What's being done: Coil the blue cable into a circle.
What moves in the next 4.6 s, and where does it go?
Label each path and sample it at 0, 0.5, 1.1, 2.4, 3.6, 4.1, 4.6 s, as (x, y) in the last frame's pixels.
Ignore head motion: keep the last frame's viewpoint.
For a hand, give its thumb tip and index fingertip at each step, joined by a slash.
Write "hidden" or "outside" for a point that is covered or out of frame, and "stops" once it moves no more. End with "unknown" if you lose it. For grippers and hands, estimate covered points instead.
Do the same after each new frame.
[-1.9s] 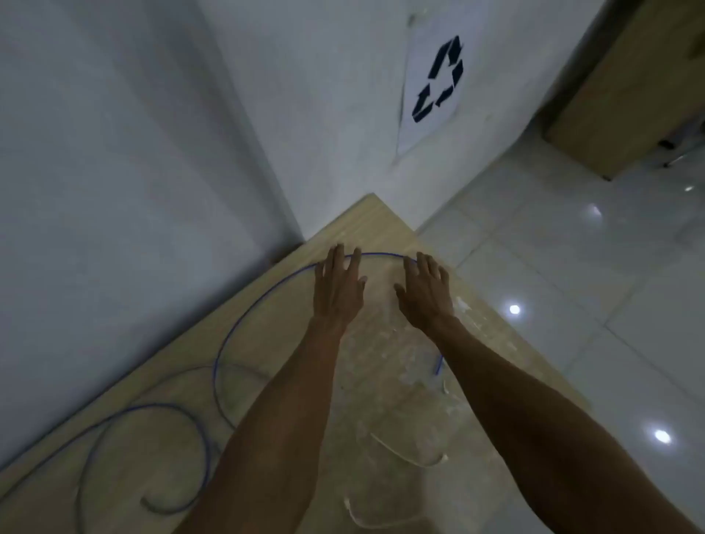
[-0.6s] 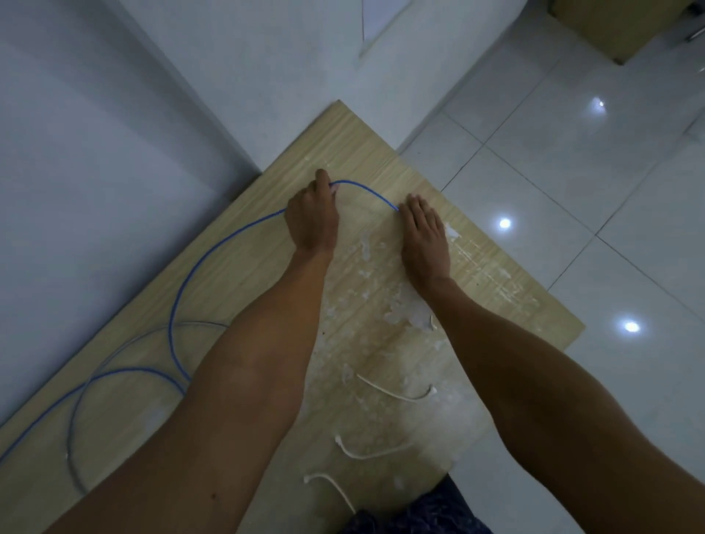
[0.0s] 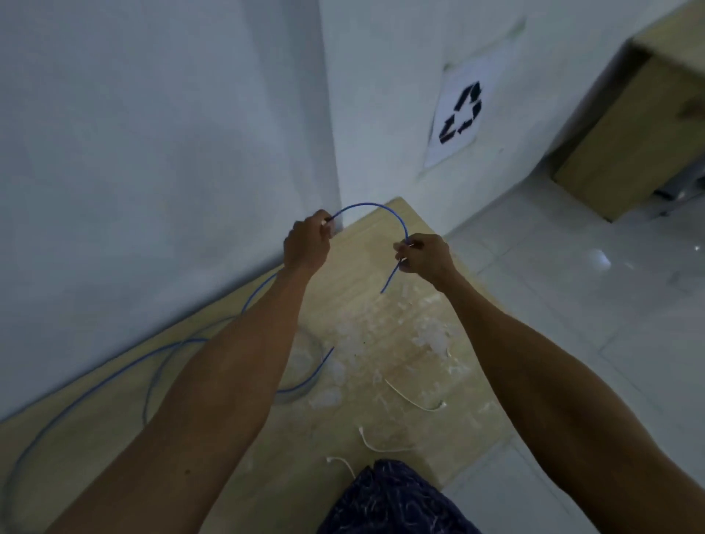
blue cable: (264, 282) (196, 239) (118, 329) (54, 308) (25, 291) outside (16, 286)
left hand: (328, 225)/(330, 229) (190, 268)/(204, 270) (29, 310)/(43, 294) outside/(26, 260) outside outside outside
right hand: (396, 248)/(399, 254) (258, 233)/(262, 236) (119, 272)/(122, 277) (113, 233)/(101, 233) (82, 214)/(57, 199) outside (0, 226)/(8, 204)

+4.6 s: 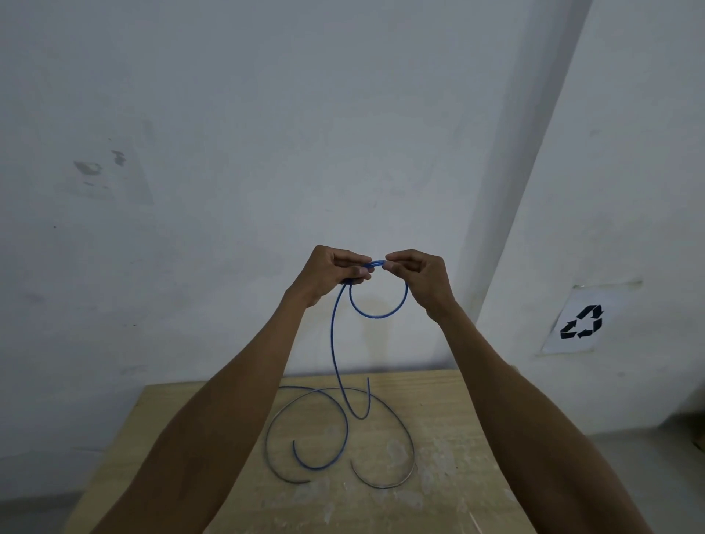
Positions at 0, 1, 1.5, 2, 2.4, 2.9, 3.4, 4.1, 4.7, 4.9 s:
blue cable: (340, 293) (342, 290) (347, 292) (339, 276) (350, 281) (335, 283) (342, 287) (365, 319) (365, 324) (367, 325)
left hand: (364, 273)/(367, 263) (365, 265)/(367, 257) (366, 271)/(367, 260) (348, 243)/(346, 236) (353, 249)/(351, 241) (343, 253)/(342, 244) (350, 254)/(348, 245) (348, 275)/(351, 265) (351, 278)/(354, 269) (354, 278)/(357, 269)
right hand: (386, 266)/(388, 261) (390, 260)/(390, 254) (393, 261)/(392, 256) (408, 285)/(407, 295) (385, 324)/(380, 325) (358, 331)/(365, 354) (349, 350)/(344, 357) (401, 275)/(397, 265) (394, 281)/(387, 271) (392, 282)/(387, 269)

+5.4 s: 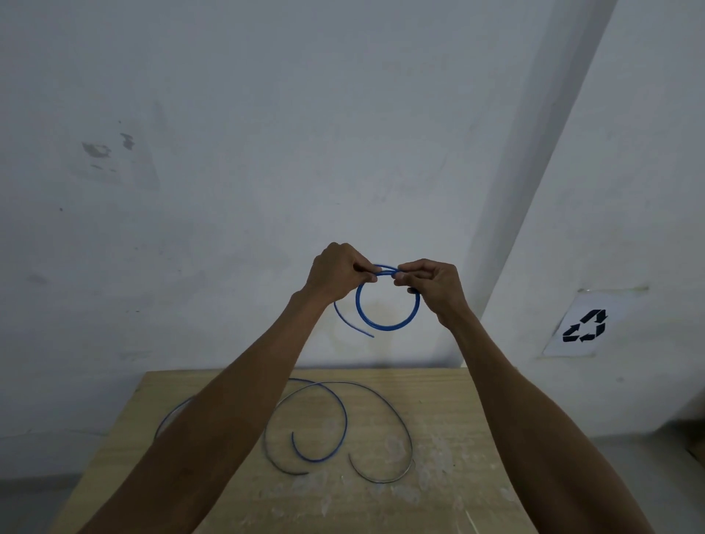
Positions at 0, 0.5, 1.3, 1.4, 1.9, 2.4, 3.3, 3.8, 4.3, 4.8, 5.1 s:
blue cable: (384, 328) (387, 324) (368, 279) (371, 281) (380, 298) (379, 317) (381, 323) (387, 321) (367, 330) (367, 317) (369, 315)
left hand: (376, 278)/(375, 269) (376, 279)/(380, 265) (348, 251)/(341, 243) (353, 254)/(345, 245) (359, 266)/(355, 255) (366, 277)/(367, 263) (362, 266)/(364, 258) (356, 267)/(358, 259) (354, 280)/(353, 274) (349, 261)/(349, 257) (352, 262)/(352, 257)
right hand: (399, 277)/(398, 272) (402, 274)/(401, 268) (397, 313)/(398, 325) (398, 309)/(394, 313) (421, 280)/(426, 270) (395, 265)/(399, 252) (388, 273)/(387, 262) (396, 269)/(394, 260) (387, 287)/(387, 280) (389, 286)/(387, 266) (395, 267)/(392, 255)

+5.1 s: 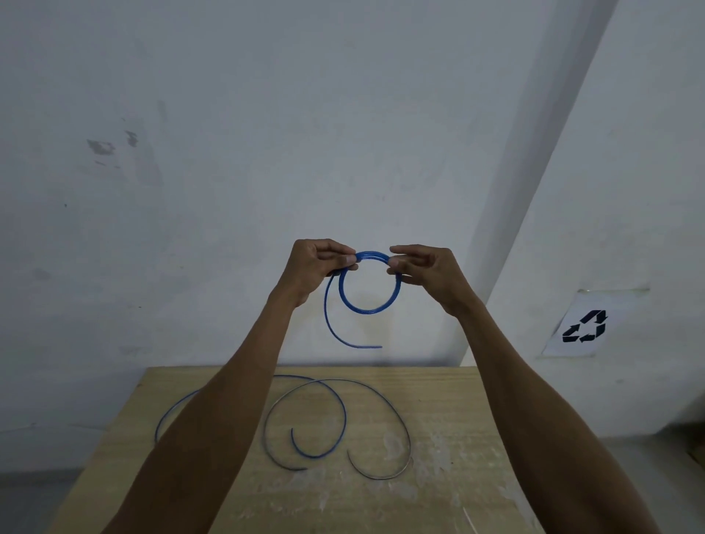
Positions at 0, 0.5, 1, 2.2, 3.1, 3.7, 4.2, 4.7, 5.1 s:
blue cable: (368, 312) (382, 318) (387, 314) (374, 316) (361, 266) (379, 291) (382, 295) (387, 302) (393, 310)
left hand: (351, 259)/(351, 254) (361, 264)/(361, 258) (356, 265)/(356, 261) (352, 272)/(356, 255) (340, 242)/(334, 239) (358, 267)/(352, 262) (359, 266)/(354, 260) (363, 266)/(361, 261) (366, 268)/(363, 265)
right hand: (393, 264)/(391, 253) (393, 265)/(393, 256) (397, 259)/(396, 252) (399, 265)/(392, 260) (390, 306)/(406, 318) (419, 285)/(437, 271) (419, 268)/(409, 254) (419, 261)/(413, 251) (419, 261)/(408, 255)

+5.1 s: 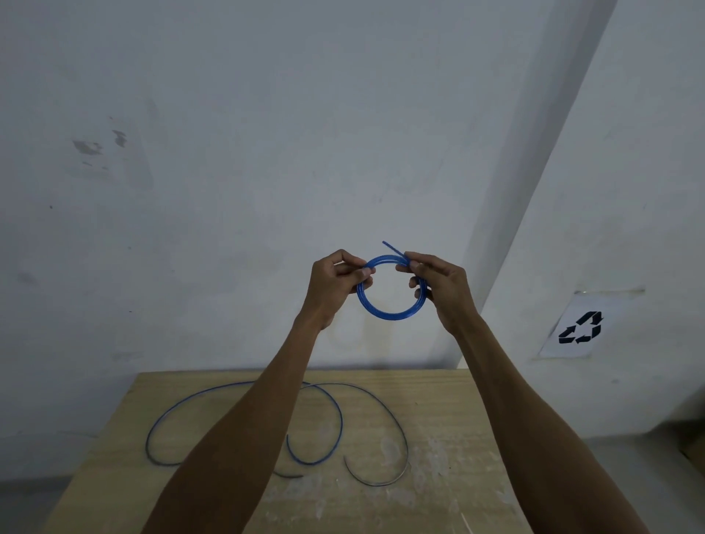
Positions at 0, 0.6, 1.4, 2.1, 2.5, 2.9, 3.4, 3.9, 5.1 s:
blue cable: (391, 316) (396, 325) (407, 327) (409, 341) (413, 341) (415, 340) (416, 340) (422, 343) (460, 433)
left hand: (363, 272)/(360, 270) (370, 277)/(381, 268) (395, 267)/(397, 257) (394, 282)/(398, 284) (395, 282)/(400, 282) (399, 280)/(402, 279) (401, 280)/(404, 278) (409, 285)/(411, 284) (454, 376)/(455, 375)
right hand: (417, 265)/(406, 259) (418, 281)/(409, 271) (429, 276)/(417, 269) (426, 289)/(421, 282) (442, 302)/(439, 289) (443, 305)/(439, 290) (448, 297)/(437, 287) (444, 290)/(438, 286) (484, 388)/(482, 383)

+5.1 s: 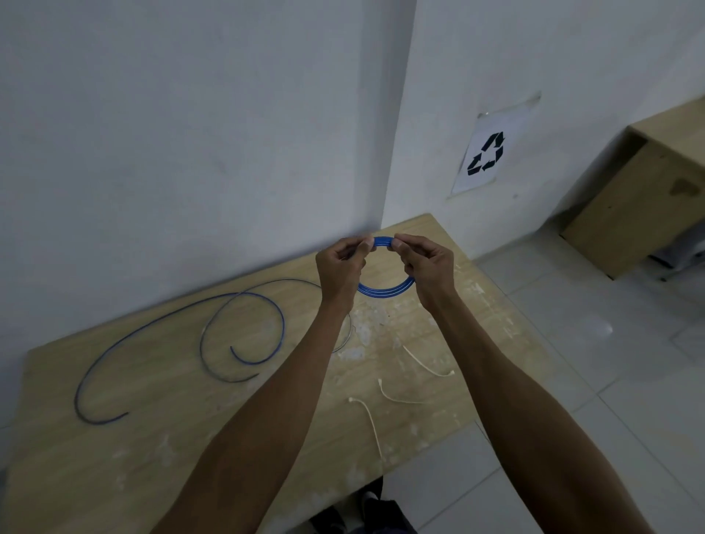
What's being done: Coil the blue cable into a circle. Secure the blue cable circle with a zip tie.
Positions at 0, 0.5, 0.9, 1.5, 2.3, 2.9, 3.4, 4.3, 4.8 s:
blue cable: (383, 293) (397, 306) (400, 316) (415, 339) (425, 335) (415, 288) (386, 281) (314, 255) (334, 258)
white zip tie: (425, 367) (425, 367) (425, 367) (425, 367) (436, 314) (415, 219) (383, 235) (294, 214) (313, 208)
left hand: (367, 242)/(368, 240) (386, 255)/(383, 251) (392, 265)/(389, 261) (406, 293)/(403, 290) (416, 289)/(413, 288) (407, 228)/(407, 228) (378, 216)/(378, 218) (283, 198)/(286, 196) (306, 204)/(308, 199)
right hand: (398, 244)/(396, 239) (409, 262)/(411, 257) (417, 272)/(414, 267) (444, 333)/(439, 331) (458, 331)/(458, 341) (425, 218)/(427, 211) (390, 201)/(385, 205) (307, 231)/(301, 228) (326, 203)/(322, 203)

